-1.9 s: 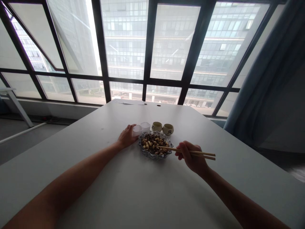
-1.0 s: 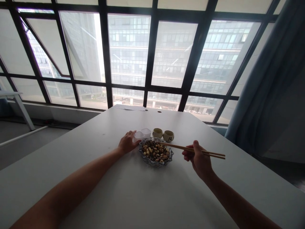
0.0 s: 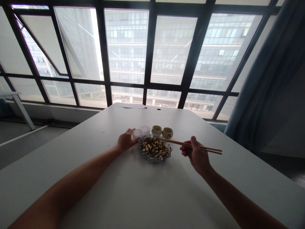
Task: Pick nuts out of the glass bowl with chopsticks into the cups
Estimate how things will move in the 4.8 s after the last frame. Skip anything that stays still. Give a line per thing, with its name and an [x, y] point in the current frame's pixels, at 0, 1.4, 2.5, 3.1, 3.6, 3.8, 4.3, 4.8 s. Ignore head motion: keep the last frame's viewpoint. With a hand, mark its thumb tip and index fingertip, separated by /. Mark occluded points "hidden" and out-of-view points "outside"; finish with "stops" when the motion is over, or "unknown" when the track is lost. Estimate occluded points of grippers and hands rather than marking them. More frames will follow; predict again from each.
wooden chopsticks: [190, 145] [181, 165] [190, 147] [183, 147] [165, 139] [180, 146] [180, 151] [178, 153]
right hand: [193, 135]/[186, 143] [172, 161]/[171, 163] [192, 137]/[185, 145] [181, 138]/[176, 144] [160, 134]/[160, 140] [176, 138]/[173, 145] [174, 144]/[175, 151] [173, 146]/[172, 154]

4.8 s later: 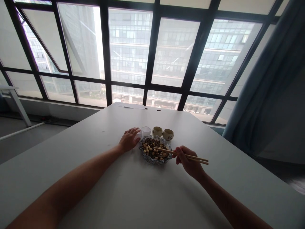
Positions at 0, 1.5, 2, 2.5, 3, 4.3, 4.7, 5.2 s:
wooden chopsticks: [181, 155] [181, 153] [182, 154] [189, 151] [188, 151] [195, 146] [195, 146] [195, 151]
left hand: [139, 137]/[141, 130] [146, 142]/[147, 136] stops
right hand: [176, 148]/[174, 155] [176, 145]/[177, 155] [178, 146]/[178, 156] [185, 142]/[183, 151] [183, 143]/[182, 152] [198, 135]/[192, 144] [199, 134]/[193, 143] [190, 143]/[187, 150]

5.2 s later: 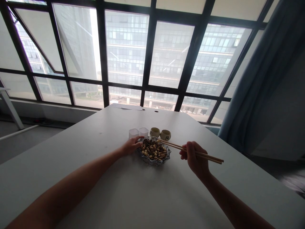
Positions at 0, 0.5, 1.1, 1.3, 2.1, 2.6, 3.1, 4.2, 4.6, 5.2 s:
wooden chopsticks: [191, 151] [183, 165] [183, 164] [183, 163] [189, 150] [189, 152] [191, 158] [194, 154] [196, 152] [199, 151]
pale nut: [159, 141] [159, 138] [160, 139] [160, 139] [157, 144] [164, 143] [164, 146] [164, 142] [167, 141] [170, 137]
left hand: [143, 143]/[145, 137] [143, 143]/[145, 138] [136, 136]/[135, 130] [136, 137]/[132, 126] [133, 137]/[133, 126] [140, 130]/[137, 124] [148, 134]/[147, 124] [161, 137]/[158, 125] [158, 138]/[155, 129] [155, 133]/[162, 126]
right hand: [186, 143]/[183, 150] [173, 160]/[175, 162] [174, 160]/[176, 162] [174, 159]/[177, 163] [188, 141]/[183, 148] [184, 147]/[184, 155] [187, 152]/[185, 159] [191, 147]/[186, 153] [195, 145]/[189, 151] [198, 143]/[192, 148]

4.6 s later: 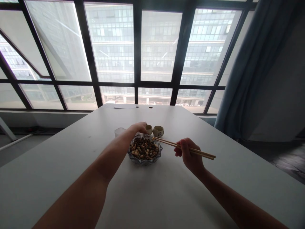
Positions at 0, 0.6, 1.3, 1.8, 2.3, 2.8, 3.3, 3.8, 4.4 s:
wooden chopsticks: [184, 148] [187, 146] [187, 136] [192, 135] [188, 139] [183, 145] [189, 140] [187, 145] [166, 145]
pale nut: [153, 139] [156, 134] [159, 125] [166, 124] [166, 126] hidden hidden hidden hidden
left hand: [149, 135]/[146, 127] [145, 131]/[152, 122] [148, 135]/[147, 127] [159, 135]/[158, 123] [161, 141]/[163, 127] [161, 138]/[167, 128] [164, 141]/[163, 127] [162, 138]/[162, 126] [123, 131]/[118, 125]
right hand: [181, 140]/[178, 146] [185, 138]/[180, 144] [183, 130]/[181, 135] [189, 129]/[186, 134] [182, 133]/[183, 139] [176, 141]/[177, 145] [185, 133]/[185, 141] [184, 137]/[179, 145] [159, 140]/[161, 148]

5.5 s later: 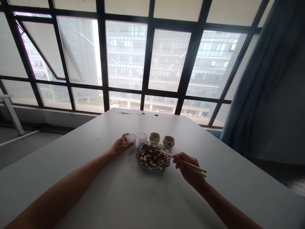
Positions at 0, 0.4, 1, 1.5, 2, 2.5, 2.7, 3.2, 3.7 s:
wooden chopsticks: [182, 162] [185, 162] [180, 163] [185, 161] [189, 156] [185, 166] [183, 171] [185, 171] [186, 166]
right hand: [174, 156]/[174, 162] [180, 152]/[176, 160] [174, 157]/[175, 165] [179, 154]/[178, 162] [188, 146]/[183, 153] [178, 159]/[178, 164] [174, 166]/[175, 168] [176, 165]/[176, 166] [179, 161]/[178, 166]

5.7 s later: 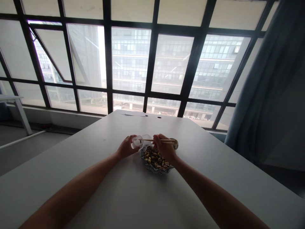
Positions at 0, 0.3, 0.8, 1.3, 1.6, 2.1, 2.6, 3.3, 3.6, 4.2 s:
wooden chopsticks: [159, 141] [175, 146] [185, 162] [183, 162] [194, 157] [197, 154] [197, 154] [189, 171] [189, 171] [193, 164]
left hand: [139, 148]/[137, 137] [138, 147]/[136, 137] [138, 145]/[134, 135] [137, 146]/[138, 138] [136, 146]/[138, 139] [136, 146]/[138, 139] [136, 147]/[138, 139] [136, 147]/[137, 140] [136, 147]/[137, 140] [137, 141]/[137, 137]
right hand: [155, 135]/[155, 143] [173, 139]/[169, 146] [182, 154]/[180, 163] [178, 156]/[177, 164] [192, 148]/[187, 156] [198, 145]/[192, 153] [199, 145]/[193, 152] [179, 165]/[178, 169] [180, 165]/[179, 168] [185, 158]/[184, 163]

